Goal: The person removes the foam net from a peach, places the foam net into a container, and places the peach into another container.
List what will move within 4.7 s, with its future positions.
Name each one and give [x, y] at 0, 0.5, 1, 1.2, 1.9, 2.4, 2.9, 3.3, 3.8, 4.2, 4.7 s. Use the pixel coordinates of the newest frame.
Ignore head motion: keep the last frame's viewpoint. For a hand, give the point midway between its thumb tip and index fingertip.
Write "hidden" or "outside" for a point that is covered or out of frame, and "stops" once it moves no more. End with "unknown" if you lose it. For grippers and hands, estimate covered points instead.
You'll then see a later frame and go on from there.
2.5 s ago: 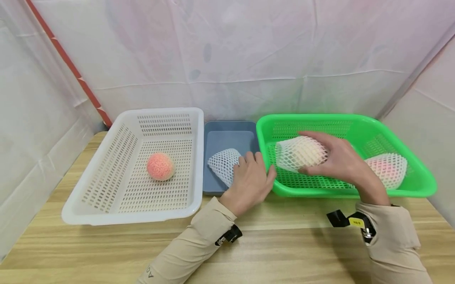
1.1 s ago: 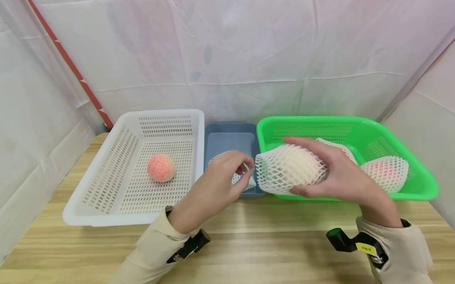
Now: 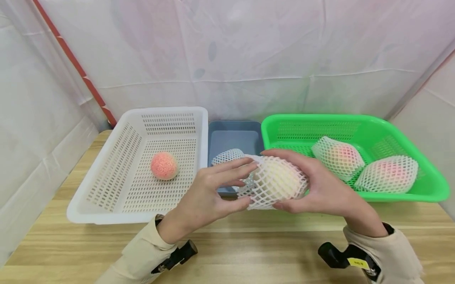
pale yellow peach: [279, 181] [273, 178] [269, 176] [268, 176] [265, 176] [264, 175] [260, 177] [252, 185] [250, 187] [250, 189] [250, 214]
white foam net: [272, 182] [270, 181] [269, 179] [269, 179] [269, 178] [269, 178] [269, 178] [269, 180] [267, 182] [267, 184] [265, 209]
left hand: [262, 185] [262, 185] [265, 184] [264, 183] [262, 182] [262, 182] [263, 183] [266, 186] [265, 188] [265, 190] [265, 212]
right hand: [278, 180] [275, 178] [274, 176] [274, 175] [275, 175] [276, 176] [276, 175] [275, 176] [272, 179] [271, 182] [263, 211]

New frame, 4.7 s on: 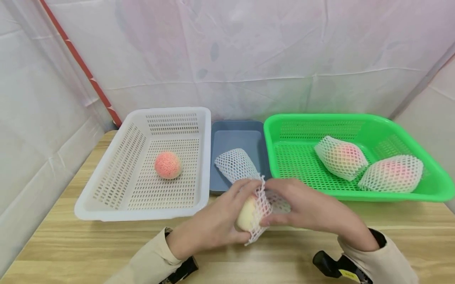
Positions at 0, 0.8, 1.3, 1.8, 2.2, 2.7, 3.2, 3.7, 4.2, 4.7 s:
pale yellow peach: [252, 212] [236, 226] [237, 234] [229, 229] [221, 222] [206, 207] [181, 183] [173, 176] [169, 172] [173, 176]
white foam net: [267, 207] [265, 210] [244, 170] [230, 159] [234, 166] [233, 168] [248, 165] [252, 170] stops
left hand: [266, 211] [247, 228] [245, 240] [237, 236] [230, 228] [214, 212] [190, 187] [180, 177] [174, 174] [179, 178]
right hand: [265, 210] [274, 196] [265, 162] [258, 157] [250, 174] [250, 182] [224, 172] [216, 178] stops

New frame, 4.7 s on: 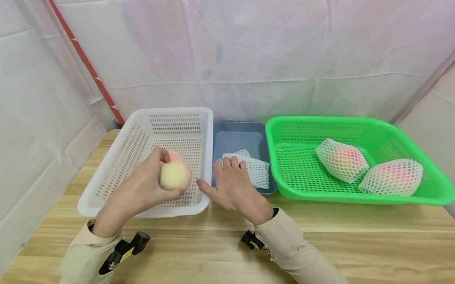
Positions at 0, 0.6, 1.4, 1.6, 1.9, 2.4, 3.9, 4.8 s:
pale yellow peach: [175, 175] [181, 181] [185, 188] [186, 188] [185, 190] [184, 191] [181, 195] [181, 195]
left hand: [181, 178] [187, 183] [194, 190] [194, 190] [194, 190] [192, 188] [251, 181] [283, 171]
right hand: [214, 179] [214, 179] [214, 180] [213, 180] [214, 181] [213, 180] [295, 168] [354, 154]

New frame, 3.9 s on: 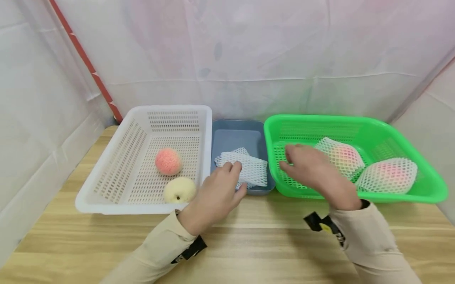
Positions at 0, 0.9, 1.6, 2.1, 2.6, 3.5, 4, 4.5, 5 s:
yellow and red peach: [343, 159] [339, 158] [336, 157] [335, 159] [330, 158] [322, 148] [321, 152] [312, 164] [290, 188]
white foam net: [340, 156] [331, 157] [329, 156] [328, 158] [323, 157] [315, 148] [313, 152] [302, 163] [280, 187]
left hand: [249, 179] [281, 169] [281, 171] [280, 172] [281, 173] [286, 175] [281, 177] [265, 191] [246, 207]
right hand: [292, 166] [351, 153] [350, 153] [346, 161] [338, 158] [329, 149] [327, 153] [315, 165] [292, 189]

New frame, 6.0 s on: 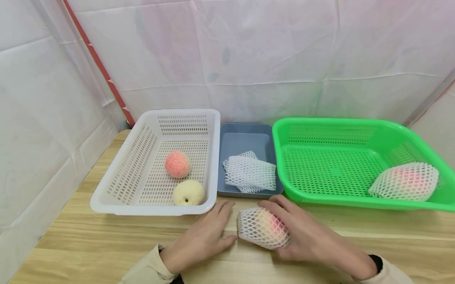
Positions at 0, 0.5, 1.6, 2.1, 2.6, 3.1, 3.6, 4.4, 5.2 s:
yellow and red peach: [271, 226] [274, 223] [279, 220] [275, 210] [269, 201] [260, 191] [251, 185] [241, 187] [234, 184]
white foam net: [263, 227] [268, 225] [271, 220] [268, 211] [267, 204] [261, 193] [258, 187] [254, 187] [254, 188]
left hand: [241, 220] [239, 219] [251, 221] [261, 212] [260, 201] [253, 190] [247, 182] [246, 181] [242, 183]
right hand: [275, 230] [280, 228] [281, 223] [280, 215] [275, 205] [269, 194] [267, 190] [267, 192] [277, 190]

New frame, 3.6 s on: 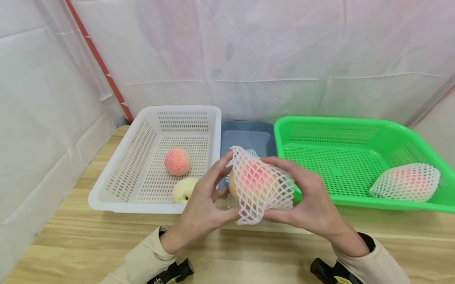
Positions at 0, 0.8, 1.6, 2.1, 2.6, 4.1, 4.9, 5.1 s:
yellow and red peach: [252, 184] [242, 186] [235, 183] [227, 178] [214, 172] [189, 164] stops
white foam net: [259, 186] [256, 186] [256, 188] [258, 182] [279, 167] [271, 159] [261, 158] [253, 155]
left hand: [248, 181] [247, 180] [244, 182] [235, 176] [224, 164] [206, 156] [208, 158] [208, 158]
right hand: [269, 189] [269, 192] [279, 190] [294, 177] [316, 159] [290, 157] [279, 155] [269, 150]

